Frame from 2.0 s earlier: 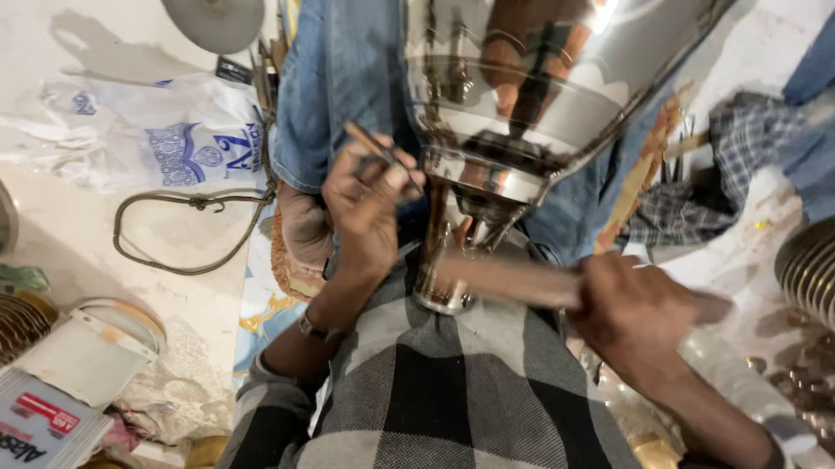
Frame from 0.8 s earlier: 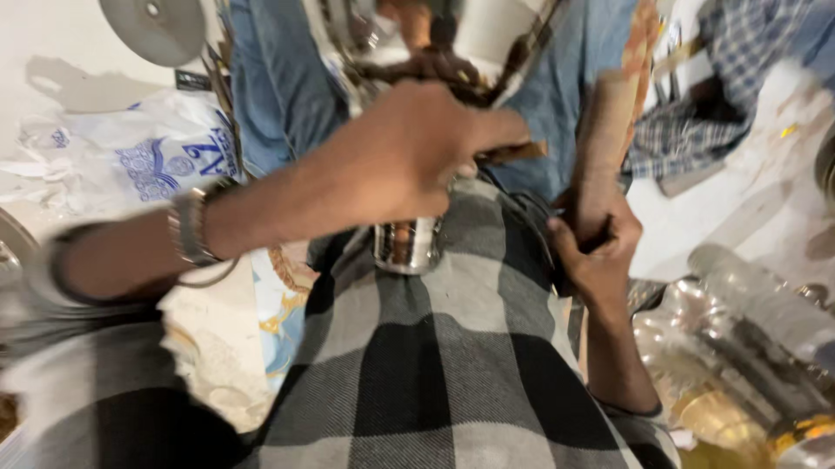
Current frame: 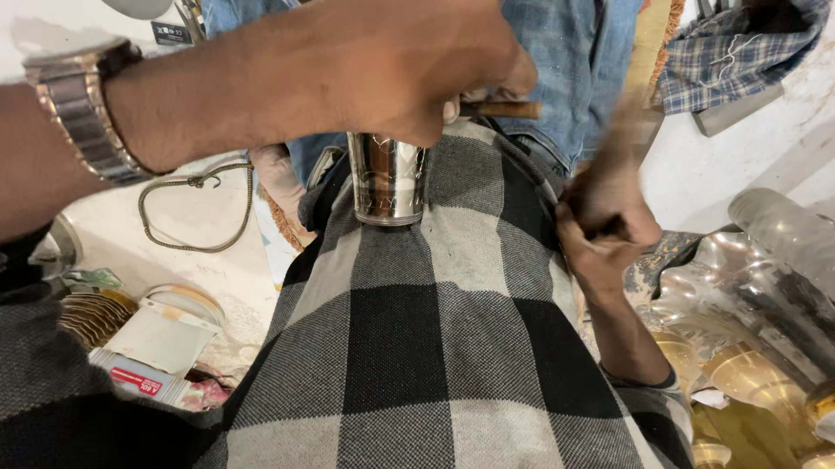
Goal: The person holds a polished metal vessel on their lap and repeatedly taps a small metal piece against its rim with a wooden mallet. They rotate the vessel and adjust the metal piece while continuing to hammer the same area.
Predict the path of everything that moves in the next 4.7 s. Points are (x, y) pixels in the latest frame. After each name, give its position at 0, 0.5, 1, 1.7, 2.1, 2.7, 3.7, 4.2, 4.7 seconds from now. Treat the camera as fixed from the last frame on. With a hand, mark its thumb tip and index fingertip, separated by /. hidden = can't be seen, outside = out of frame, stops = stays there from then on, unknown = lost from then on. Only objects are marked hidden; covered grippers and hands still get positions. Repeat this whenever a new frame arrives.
wooden mallet stick: (616, 163) (563, 174) (602, 217) (566, 178) (574, 169) (618, 170) (630, 52) outside outside
small metal chisel: (493, 109) (487, 137) (487, 148) (480, 142) (469, 132) (458, 132) (421, 108) (373, 104) (358, 108)
polished metal vase: (390, 169) (388, 172) (394, 173) (397, 179) outside outside outside outside outside
left hand: (438, 110)/(492, 81) (436, 122)/(486, 108) (446, 139)/(465, 125) (424, 117)/(478, 119) (405, 107)/(488, 99) (404, 107)/(484, 90) (382, 134)/(414, 67) (359, 148)/(359, 75) (342, 134)/(344, 73)
right hand: (569, 202)/(600, 166) (558, 193)/(595, 171) (566, 199)/(579, 202) (560, 208)/(567, 221) (576, 195)/(589, 195) (583, 174)/(605, 173) (655, 122)/(647, 79) (628, 37)/outside (602, 45)/outside

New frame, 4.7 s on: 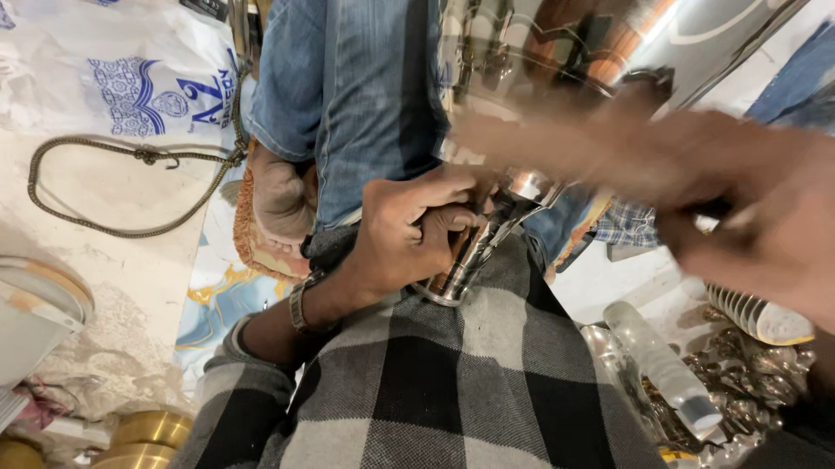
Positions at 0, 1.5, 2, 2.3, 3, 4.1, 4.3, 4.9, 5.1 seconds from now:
wooden mallet stick: (594, 156) (559, 139) (551, 133) (556, 177) (576, 229) (644, 92) (586, 154) (615, 190) (610, 196)
small metal chisel: (480, 199) (446, 207) (451, 221) (458, 237) hidden (470, 189) (473, 196) (486, 201) (487, 207)
polished metal vase: (561, 65) (540, 60) (544, 56) (549, 82) (545, 87) (517, 87) (532, 66) (539, 55) (542, 51)
left hand: (450, 210)/(484, 172) (442, 215)/(452, 190) (447, 225)/(454, 202) (452, 235)/(458, 217) (444, 246)/(469, 230) (454, 196)/(463, 165) (464, 218)/(475, 171) (448, 221)/(486, 172) (471, 223)/(488, 187)
right hand: (669, 223)/(640, 126) (668, 205)/(601, 136) (640, 202)/(581, 106) (644, 225)/(556, 155) (655, 260)/(625, 210) (622, 167)/(639, 94) (661, 200)/(644, 126) (678, 258)/(662, 178) (674, 250)/(670, 204)

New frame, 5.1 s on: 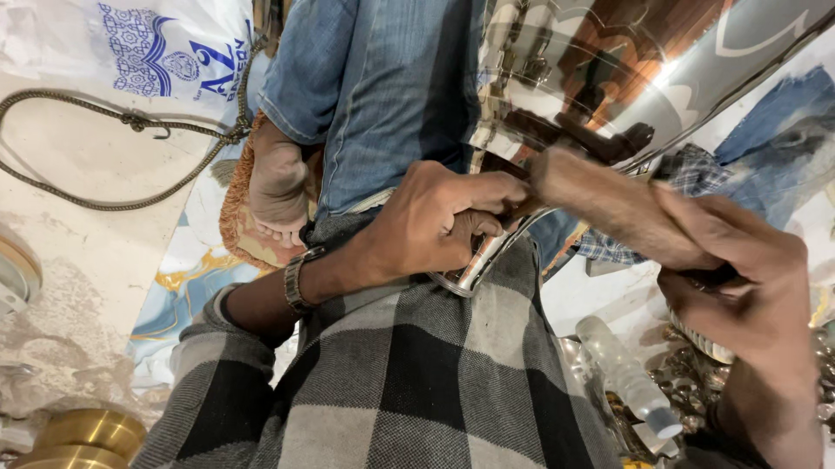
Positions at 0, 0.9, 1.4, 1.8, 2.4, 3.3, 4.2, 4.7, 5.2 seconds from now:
wooden mallet stick: (626, 215) (661, 254) (666, 232) (670, 246) (644, 282) (652, 327) (766, 343) (716, 249) (607, 242)
small metal chisel: (519, 211) (513, 236) (587, 202) (581, 225) (572, 241) (540, 244) (555, 152) (582, 220) (553, 223)
polished metal vase: (594, 72) (599, 59) (606, 71) (602, 82) (593, 86) (590, 82) (599, 40) (588, 95) (557, 109)
left hand: (501, 225)/(522, 192) (459, 225)/(510, 223) (517, 188)/(573, 193) (537, 193)/(604, 211) (563, 217)/(607, 232) (520, 204)/(523, 223) (540, 148)/(584, 150) (519, 217)/(592, 212) (487, 227)/(562, 206)
right hand: (680, 269)/(683, 226) (659, 310)/(670, 238) (584, 256)/(594, 240) (585, 261)/(600, 255) (590, 276)/(590, 283) (605, 294)/(625, 292) (636, 289)/(664, 281) (597, 268)/(609, 265) (547, 276)/(555, 279)

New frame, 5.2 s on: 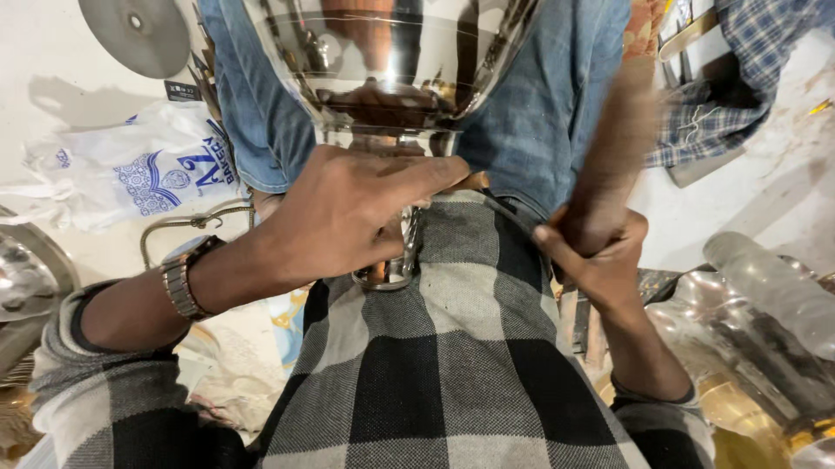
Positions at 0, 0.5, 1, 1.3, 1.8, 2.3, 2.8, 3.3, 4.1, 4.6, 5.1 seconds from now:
wooden mallet stick: (611, 159) (586, 217) (551, 211) (546, 218) (600, 228) (610, 94) (465, 97) (533, 186) (556, 214) (557, 251) (570, 161)
small metal chisel: (466, 182) (470, 197) (480, 201) (479, 214) (467, 204) (422, 178) (388, 173) (431, 189) (466, 204) (468, 226) (439, 183)
polished metal vase: (391, 59) (390, 64) (395, 70) (395, 63) (392, 64) (399, 65) (403, 19) (401, 53) (402, 49) (399, 48) (401, 38)
left hand: (399, 214)/(453, 162) (401, 227)/(461, 183) (416, 182)/(469, 177) (410, 201)/(473, 191) (398, 196)/(462, 183) (392, 216)/(415, 169) (375, 198)/(371, 154) (405, 203)/(434, 171) (403, 182)/(461, 183) (413, 195)/(466, 197) (387, 192)/(422, 163)
right hand: (544, 229)/(555, 231) (538, 251)/(543, 246) (537, 250)/(544, 220) (533, 250)/(545, 234) (552, 235)/(562, 234) (586, 180)/(597, 168) (608, 158)/(616, 121) (577, 210)/(574, 198) (535, 236)/(549, 227) (544, 250)/(558, 232) (595, 212)/(596, 195)

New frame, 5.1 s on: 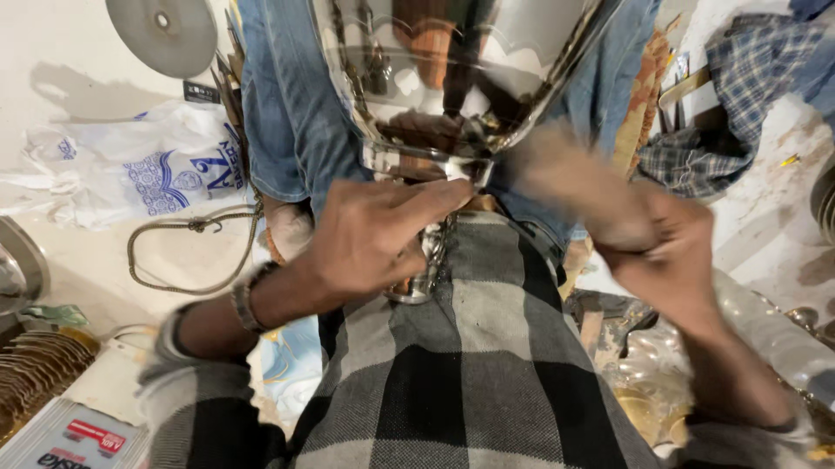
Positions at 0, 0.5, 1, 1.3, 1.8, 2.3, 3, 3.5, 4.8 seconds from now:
wooden mallet stick: (584, 189) (451, 74) (427, 40) (582, 66) (630, 226) (572, 270) (569, 194) (592, 223) (542, 35)
small metal chisel: (474, 203) (409, 198) (402, 192) (448, 192) (481, 216) (479, 244) (458, 199) (465, 211) (406, 188)
polished metal vase: (450, 72) (426, 130) (424, 116) (433, 64) (452, 68) (454, 64) (444, 55) (454, 52) (425, 49)
left hand: (421, 209)/(461, 184) (389, 205)/(395, 179) (394, 196)/(392, 178) (400, 229)/(429, 178) (412, 217)/(476, 188) (425, 219)/(485, 226) (407, 214)/(453, 178) (415, 208)/(465, 189) (390, 201)/(399, 168)
right hand: (606, 237)/(609, 221) (602, 152)/(594, 112) (565, 143)/(559, 110) (614, 194)/(612, 184) (573, 265)/(582, 249) (565, 274)/(582, 271) (545, 244)/(579, 205) (605, 276)/(613, 247) (611, 167)/(575, 127)

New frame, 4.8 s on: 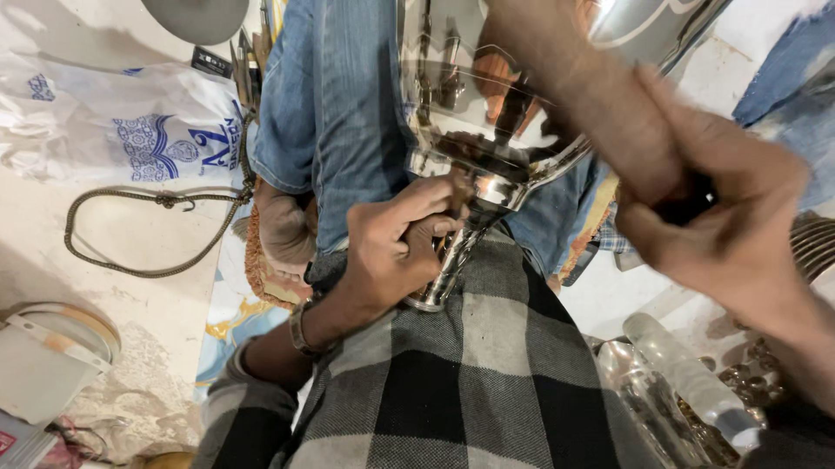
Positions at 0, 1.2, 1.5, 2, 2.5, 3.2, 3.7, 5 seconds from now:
wooden mallet stick: (600, 104) (564, 270) (592, 273) (590, 158) (569, 179) (578, 142) (505, 116) (491, 100)
small metal chisel: (455, 203) (475, 250) (485, 218) (444, 203) (476, 204) (456, 197) (433, 189) (444, 211)
polished metal vase: (502, 91) outside outside outside (559, 17) (554, 18) (557, 4) (566, 14)
left hand: (435, 212)/(455, 184) (437, 252)/(508, 245) (473, 202)/(505, 230) (445, 220)/(455, 190) (429, 207)/(476, 175) (428, 214)/(454, 176) (435, 215)/(441, 178) (428, 220)/(442, 191)
right hand: (634, 216)/(614, 180) (584, 300)/(614, 299) (580, 298)/(636, 273) (570, 231)/(629, 172) (599, 249)/(619, 186) (655, 233)/(631, 154) (609, 177)/(553, 103) (578, 200)/(535, 72)

